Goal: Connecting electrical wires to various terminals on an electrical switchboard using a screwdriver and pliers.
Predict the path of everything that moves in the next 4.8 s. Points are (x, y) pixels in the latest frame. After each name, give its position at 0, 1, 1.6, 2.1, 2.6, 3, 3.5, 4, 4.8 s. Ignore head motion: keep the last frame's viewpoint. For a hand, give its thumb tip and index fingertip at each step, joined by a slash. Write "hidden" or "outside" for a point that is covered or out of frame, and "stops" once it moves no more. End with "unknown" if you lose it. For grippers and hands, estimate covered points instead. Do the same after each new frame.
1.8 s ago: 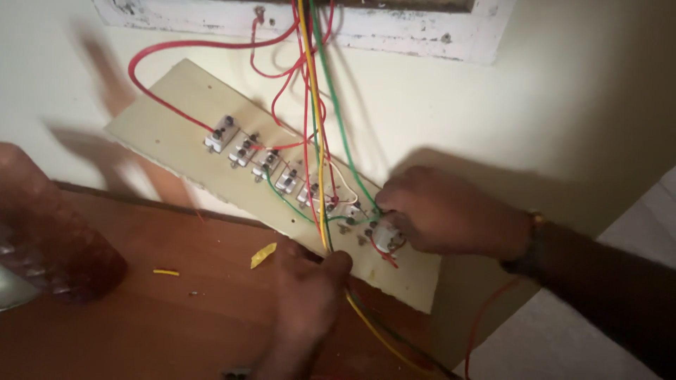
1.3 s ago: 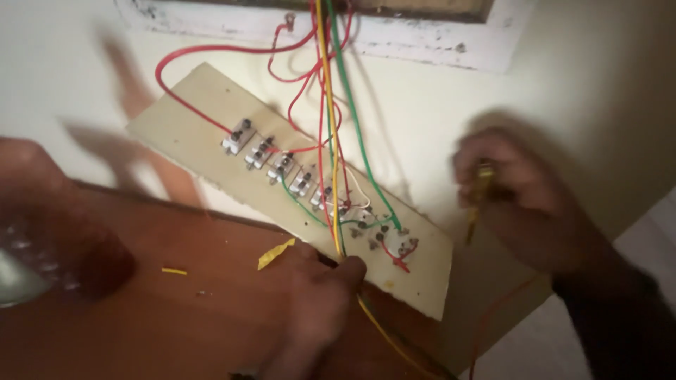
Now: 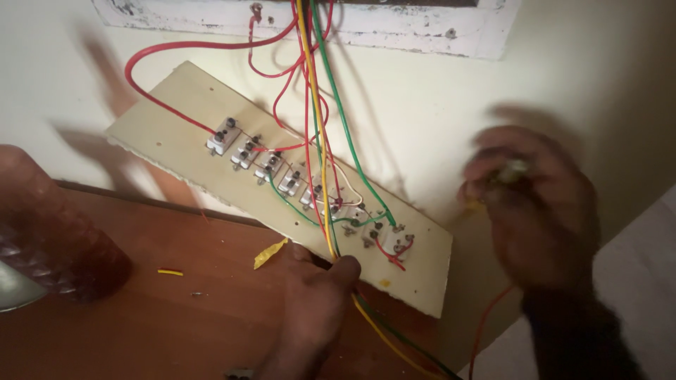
cream switchboard panel: (287, 190) (278, 223) (249, 215) stops
yellow screwdriver: (499, 179) (413, 213) (370, 290) (334, 355) stops
red-handled pliers: hidden hidden outside (430, 330) (593, 256) (480, 237) (480, 238) (480, 238) (505, 239)
green wire: (350, 142) (302, 165) (279, 115) (278, 112) (286, 107) (284, 105) (282, 104) (285, 105) (296, 116)
left hand: (352, 260)/(347, 244) (351, 274)/(304, 288) (361, 206)/(369, 206) (373, 207)/(378, 206) (383, 219)/(389, 215) (382, 216)/(389, 213) (382, 221)/(387, 218) (368, 229)/(383, 219) (382, 230)/(397, 236)
right hand: (477, 188)/(476, 159) (386, 218)/(386, 207) outside unknown

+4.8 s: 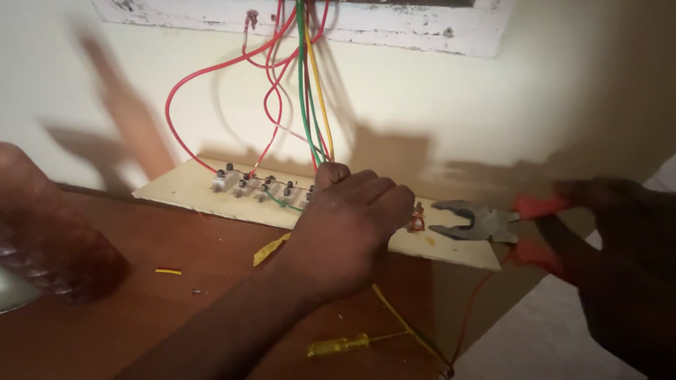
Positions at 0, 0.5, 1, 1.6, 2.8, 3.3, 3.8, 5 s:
cream switchboard panel: (287, 205) (287, 205) (287, 205) (287, 205) (287, 205) (287, 205) (293, 206) (257, 210)
yellow screwdriver: (350, 343) (350, 343) (350, 343) (350, 343) (350, 343) hidden hidden (374, 164)
red-handled pliers: (502, 225) (493, 257) (490, 277) (485, 228) hidden (293, 356) stops
green wire: (303, 114) (313, 106) (304, 107) (305, 110) (314, 140) (314, 140) (314, 140) (304, 132)
thinner green wire: hidden hidden hidden hidden (324, 139) (324, 139) hidden (304, 148)
left hand: (388, 220)/(403, 225) (381, 235)/(413, 222) (384, 227)/(401, 218) (382, 222)/(406, 219) (298, 204)/(275, 193) (334, 215)/(306, 194) (363, 223)/(355, 210) (344, 247)/(347, 226)
right hand: (528, 259)/(537, 212) (519, 260)/(526, 287) (527, 269)/(528, 247) (541, 246)/(521, 216) unknown

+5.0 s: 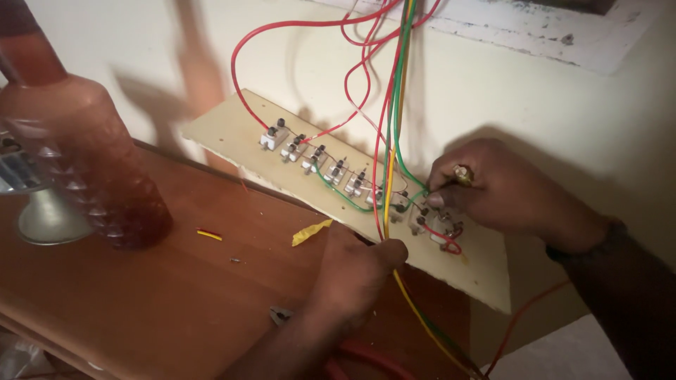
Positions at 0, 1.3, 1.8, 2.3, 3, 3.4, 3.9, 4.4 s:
cream switchboard panel: (351, 196) (340, 187) (348, 187) (342, 182) stops
yellow screwdriver: (462, 174) (437, 195) (444, 204) (586, 166) (536, 177) (528, 184) (531, 181) (529, 191)
green wire: (397, 127) (407, 114) (423, 117) (428, 131) stops
thinner green wire: (388, 142) (388, 130) (384, 159) (385, 145) (383, 150) (385, 141) (386, 134) (386, 134)
left hand: (401, 252)/(407, 232) (390, 245)/(392, 234) (393, 243)/(394, 219) (395, 249)/(377, 204) (394, 248)/(382, 213) (396, 251)/(389, 218) (393, 250)/(379, 213) (387, 252)/(382, 253)
right hand: (430, 201)/(434, 196) (421, 208)/(427, 214) (427, 228)/(443, 227) (550, 184)/(603, 127) (515, 193)/(547, 145) (507, 199)/(545, 147) (536, 181)/(535, 141) (535, 178)/(535, 166)

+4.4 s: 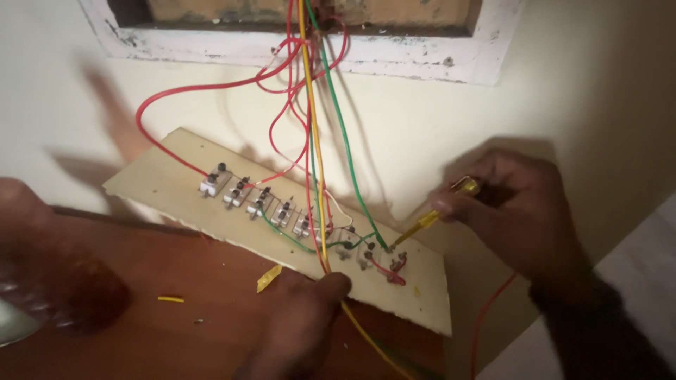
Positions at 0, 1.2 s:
yellow screwdriver: (437, 212) (411, 242)
thinner green wire: (314, 174) (318, 200)
left hand: (343, 285)/(340, 286) (349, 291)/(353, 268)
right hand: (451, 193)/(450, 180) (437, 233)/(447, 226)

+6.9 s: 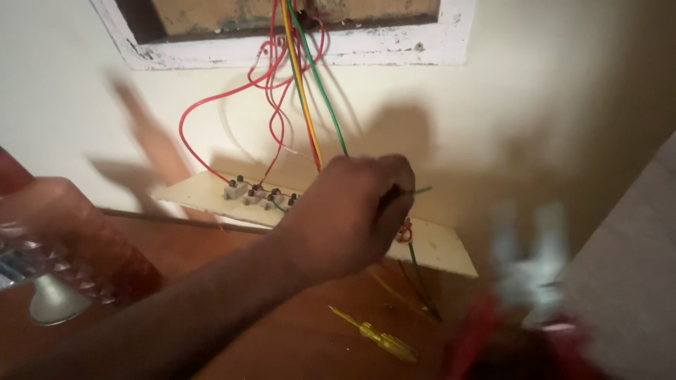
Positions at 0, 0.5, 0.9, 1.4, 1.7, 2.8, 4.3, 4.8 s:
red-handled pliers: (528, 296) (460, 229) (446, 236) (446, 238) (436, 232) (440, 225) (324, 356) (324, 356)
thinner green wire: (334, 121) (329, 112) (325, 115) (329, 114) (328, 111) (338, 113) (343, 126) (371, 134)
left hand: (405, 199)/(400, 200) (431, 186)/(431, 184) (422, 195)/(421, 193) (436, 229)/(434, 211) (429, 205)/(402, 202) (434, 220)/(405, 211) (401, 243)/(406, 240) (451, 254)/(454, 245)
right hand: (674, 357)/(622, 294) (471, 327)/(453, 243) (448, 326)/(443, 242) (443, 324)/(440, 266) (438, 315)/(431, 256) (449, 334)/(439, 272) (454, 275)/(478, 263) (486, 245)/(473, 249)

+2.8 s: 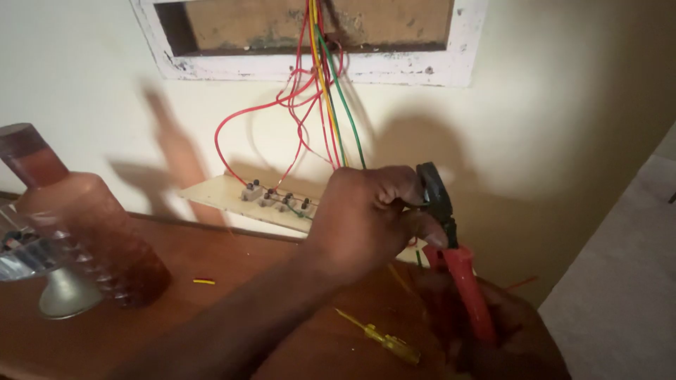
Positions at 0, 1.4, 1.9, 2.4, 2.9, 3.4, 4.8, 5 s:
cream switchboard panel: (296, 213) (296, 213) (296, 213) (296, 213) (296, 213) (296, 213) (315, 224) (310, 227)
yellow screwdriver: (383, 340) (383, 340) (383, 340) (383, 340) (383, 340) (383, 340) (493, 211) (437, 183)
red-handled pliers: (447, 239) (334, 356) stops
thinner green wire: (354, 129) (358, 140) (383, 150) (366, 158) (366, 160) (363, 164) (360, 189) (360, 189)
left hand: (443, 232)/(416, 222) (411, 252)/(415, 250) (457, 266)/(460, 257) (437, 249)/(441, 244) (434, 251)/(436, 248) (422, 254)/(438, 244) (390, 260)/(385, 247) (385, 265)/(385, 254)
right hand: (452, 347)/(443, 286) (460, 287)/(483, 276) (490, 261)/(478, 264) (480, 251)/(480, 247) (468, 239)/(475, 242) (474, 250)/(460, 245) (539, 185)/(539, 156) (442, 198)/(446, 188)

